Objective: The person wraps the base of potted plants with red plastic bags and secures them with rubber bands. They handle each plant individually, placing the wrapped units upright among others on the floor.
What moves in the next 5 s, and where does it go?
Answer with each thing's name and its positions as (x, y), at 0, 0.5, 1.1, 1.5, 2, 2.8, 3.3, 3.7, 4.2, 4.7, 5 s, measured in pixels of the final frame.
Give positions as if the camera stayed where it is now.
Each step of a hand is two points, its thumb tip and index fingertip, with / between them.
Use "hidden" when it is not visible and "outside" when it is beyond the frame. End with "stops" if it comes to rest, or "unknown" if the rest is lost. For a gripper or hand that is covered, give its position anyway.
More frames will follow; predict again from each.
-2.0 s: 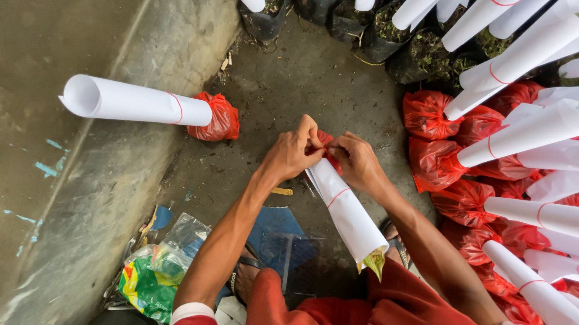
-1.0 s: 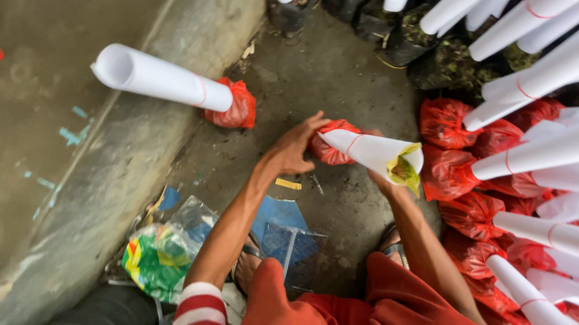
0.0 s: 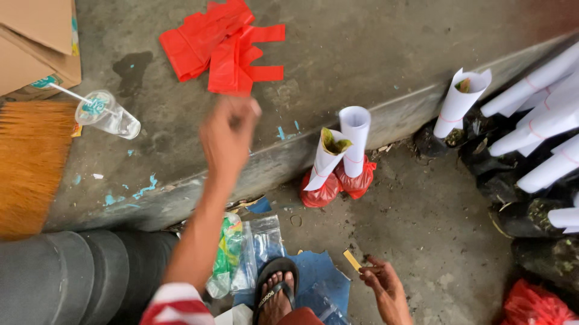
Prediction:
red plastic bag: (235, 59) (277, 87) (435, 256) (409, 230) (482, 247) (477, 260) (441, 238) (446, 242) (449, 249) (456, 253) (450, 257)
red plastic bag: hidden hidden hidden hidden (336, 246) (363, 234) stops
red plastic bag: hidden hidden hidden hidden (335, 249) (362, 235) stops
left hand: (254, 122)/(244, 114) (267, 108)/(263, 83) (412, 217)/(399, 217) (405, 233)/(402, 233) (315, 235)/(305, 224) (442, 239)/(427, 240) (447, 240)/(432, 234) (421, 229)/(414, 221) (415, 222)/(416, 209) (429, 235)/(438, 219) (432, 235)/(443, 225)
right hand: (368, 273)/(368, 259) (396, 275)/(394, 261) (461, 252)/(450, 256) (410, 246)/(418, 242) (533, 273)/(504, 274) (555, 278)/(556, 270) (435, 248)/(439, 248) (490, 259)/(499, 265) (495, 271)/(497, 275) (483, 280)/(496, 275) (486, 273)/(501, 265)

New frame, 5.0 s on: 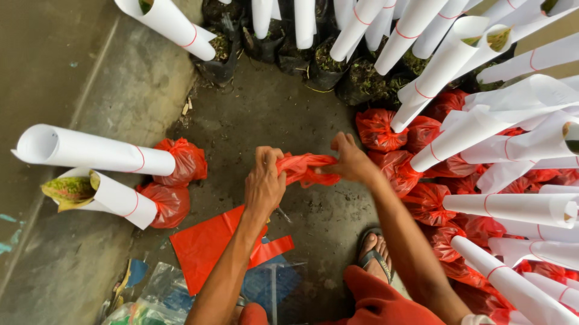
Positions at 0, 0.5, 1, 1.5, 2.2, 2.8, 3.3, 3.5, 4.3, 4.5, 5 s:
paper-wrapped potted plant with wide sleeve: (395, 47) (402, 56) (403, 127) (299, 145) (261, 139) (260, 169) (252, 138) (239, 131) (295, 250) (303, 250) (313, 242)
red plastic bag: (306, 168) (294, 162) (283, 157) (266, 178) (255, 170) (249, 158) (271, 158) (270, 158) (288, 173) stops
left hand: (278, 169)/(277, 155) (277, 171)/(278, 152) (265, 166)/(276, 145) (245, 157)/(261, 142) (259, 172)/(246, 174) (222, 151)/(226, 162) (238, 139)/(240, 129) (238, 127)/(249, 124) (289, 186)/(270, 141) (291, 186)/(271, 140) (284, 180)/(272, 167)
right hand: (334, 154)/(338, 138) (366, 100)/(365, 97) (360, 175)/(347, 173) (311, 163)/(302, 161) (298, 146)/(294, 136) (306, 131)/(310, 128) (294, 115)/(286, 113) (286, 117)/(284, 116) (306, 191)/(296, 187) (296, 184)/(291, 183) (289, 175)/(291, 175)

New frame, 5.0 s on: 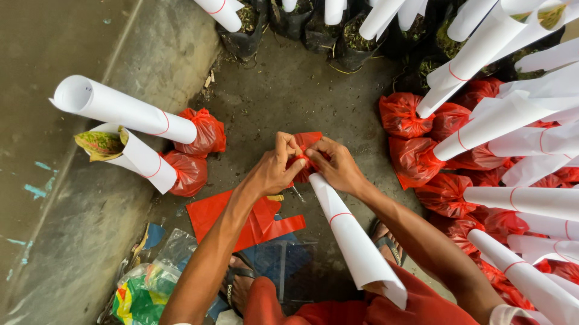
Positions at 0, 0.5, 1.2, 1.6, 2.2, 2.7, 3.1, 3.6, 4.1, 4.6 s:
paper-wrapped potted plant with wide sleeve: (337, 212) (321, 212) (307, 122) (304, 200) (332, 208) (314, 220) (314, 170) (323, 103) (167, 63) (183, 39)
red plastic bag: (306, 150) (303, 150) (290, 155) (305, 151) (311, 154) (303, 152) (296, 147) (292, 133) (211, 95) (239, 85)
red plastic bag: (231, 219) (231, 219) (231, 219) (231, 219) (231, 219) (231, 219) (231, 219) (225, 205) (229, 212) (332, 128)
left hand: (302, 159)/(291, 144) (306, 166)/(303, 154) (274, 143)/(277, 141) (303, 139)/(295, 134) (310, 162)/(298, 141) (307, 164)/(295, 160) (294, 153)/(290, 151) (268, 197)/(256, 178) (259, 203)/(256, 202) (320, 139)/(309, 125)
right hand: (307, 154)/(310, 154) (315, 163)/(314, 168) (318, 139)/(319, 139) (321, 152)/(319, 141) (319, 155)/(319, 152) (312, 160)/(312, 169) (319, 143)/(317, 140) (295, 152)/(308, 111) (222, 118)/(222, 84) (327, 154)/(324, 156)

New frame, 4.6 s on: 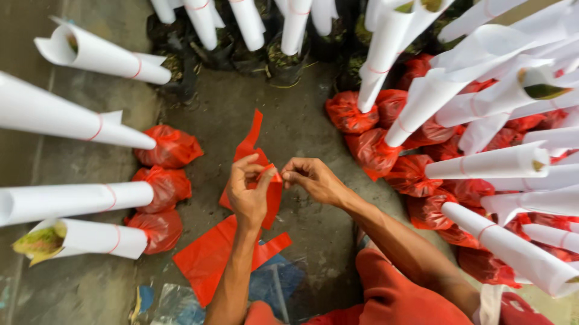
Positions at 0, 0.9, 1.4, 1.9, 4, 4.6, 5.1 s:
red plastic bag: (256, 176) (371, 182) (411, 157) (416, 148) (377, 139) (323, 155) (302, 179)
left hand: (269, 169)/(254, 159) (321, 149)/(304, 124) unknown
right hand: (282, 179)/(281, 181) (315, 182)/(313, 176) (355, 162)/(350, 155) (383, 142)/(396, 129) (329, 165)/(335, 155) (329, 168)/(323, 165) (320, 167)/(321, 160)

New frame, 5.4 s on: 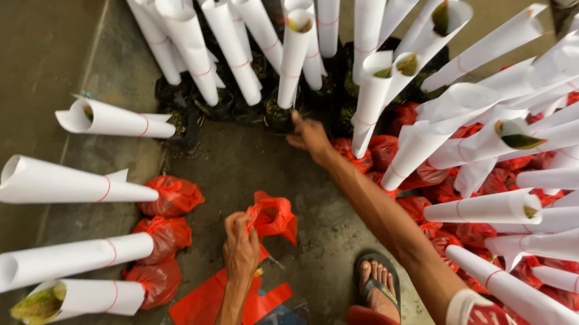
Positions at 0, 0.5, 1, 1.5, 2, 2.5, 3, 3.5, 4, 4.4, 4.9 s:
paper-wrapped potted plant with narrow sleeve: (289, 79) (346, 123) (297, 185) (259, 203) (300, 182) (254, 187) (241, 201) (274, 203) (277, 178) (270, 205) (280, 284)
red plastic bag: (271, 217) (267, 201) (251, 215) (233, 228) (216, 233) (229, 239) (262, 227) (272, 220) (278, 213) (281, 221) (280, 224)
left hand: (253, 231)/(250, 224) (247, 219)/(245, 197) (235, 215)/(236, 195) (227, 235)/(235, 208) (208, 236)/(207, 225) (217, 240)/(206, 232) (236, 214)/(234, 212) (244, 228)/(236, 229) (253, 196)/(250, 185) (252, 191)/(255, 187) (289, 216)/(260, 186)
right hand: (298, 121)/(298, 131) (313, 154)/(303, 156) (294, 202)/(289, 199) (283, 210)/(278, 215) (283, 213)/(272, 207) (264, 217)/(258, 221) (278, 212)/(278, 207) (314, 212)/(313, 204) (302, 177)/(299, 179) (290, 187)/(291, 181) (295, 231)/(291, 231)

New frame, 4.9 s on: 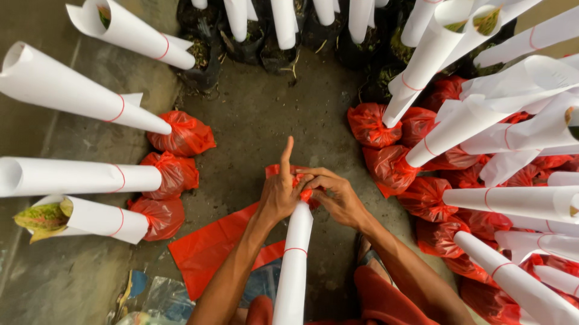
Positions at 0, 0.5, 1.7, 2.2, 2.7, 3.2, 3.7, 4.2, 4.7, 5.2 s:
paper-wrapped potted plant with narrow sleeve: (296, 239) (317, 246) (312, 207) (308, 196) (320, 183) (311, 184) (310, 211) (314, 227) (310, 200) (315, 184)
red plastic bag: (299, 183) (309, 192) (301, 195) (292, 185) (299, 188) (300, 200) (301, 182) (302, 182) (301, 182) (293, 183)
left hand: (310, 177)/(285, 140) (314, 203)/(311, 169) (295, 184)/(298, 180) (277, 176)/(278, 176) (295, 181)/(282, 154) (302, 179)/(299, 172) (305, 183)/(290, 160) (305, 186)/(300, 175) (304, 180)/(303, 171) (292, 191)/(290, 171)
right hand: (313, 193)/(308, 192) (321, 180)/(321, 178) (312, 172)/(308, 175) (322, 178)/(326, 177) (328, 175)/(328, 162) (317, 184)/(308, 161) (312, 178)/(312, 173) (311, 181)/(312, 187) (312, 171)/(309, 179) (323, 185)/(323, 169)

